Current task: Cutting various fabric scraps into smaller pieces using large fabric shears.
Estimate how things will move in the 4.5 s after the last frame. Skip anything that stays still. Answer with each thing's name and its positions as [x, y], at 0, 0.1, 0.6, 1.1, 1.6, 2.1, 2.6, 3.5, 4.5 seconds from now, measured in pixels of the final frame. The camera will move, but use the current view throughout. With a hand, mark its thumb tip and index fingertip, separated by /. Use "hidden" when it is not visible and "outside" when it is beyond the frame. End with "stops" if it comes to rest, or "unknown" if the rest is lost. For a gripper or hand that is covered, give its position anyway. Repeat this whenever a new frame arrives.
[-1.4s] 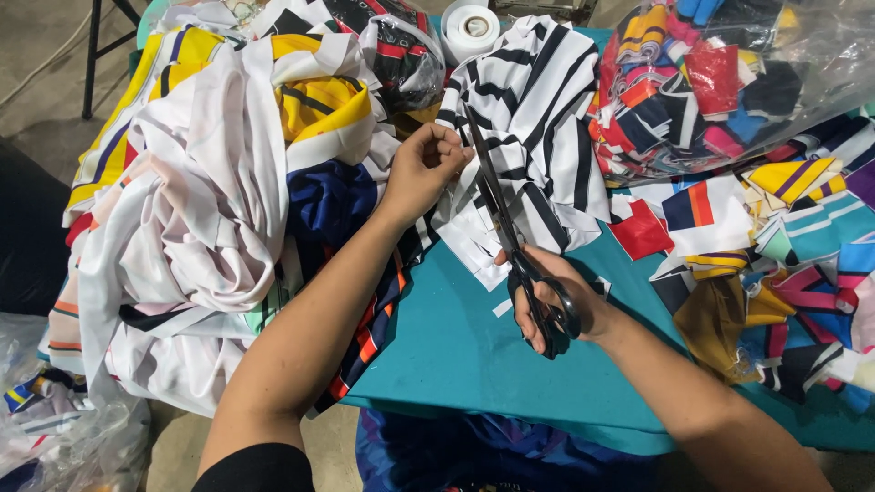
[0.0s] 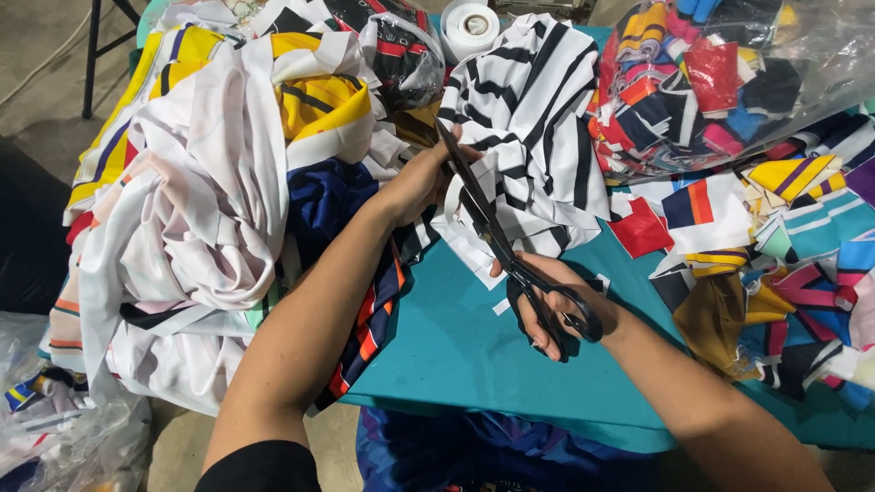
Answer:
large black fabric shears: [506, 254] [506, 254] [512, 255] [525, 246] [525, 246] [520, 245] [517, 246] [511, 244] [509, 248]
left hand: [457, 127]/[481, 157] [454, 120]/[488, 155] [435, 128]/[447, 105] [449, 132]/[440, 98] [449, 137]/[442, 94] [456, 143]/[455, 100] [456, 152]/[446, 93] [471, 174]/[457, 96] [473, 176]/[458, 96]
right hand: [549, 297]/[487, 262] [549, 298]/[487, 261] [562, 293]/[490, 263] [576, 276]/[504, 255] [578, 282]/[511, 266] [573, 284]/[507, 270] [565, 290]/[504, 266] [545, 295]/[496, 269] [529, 299]/[495, 268]

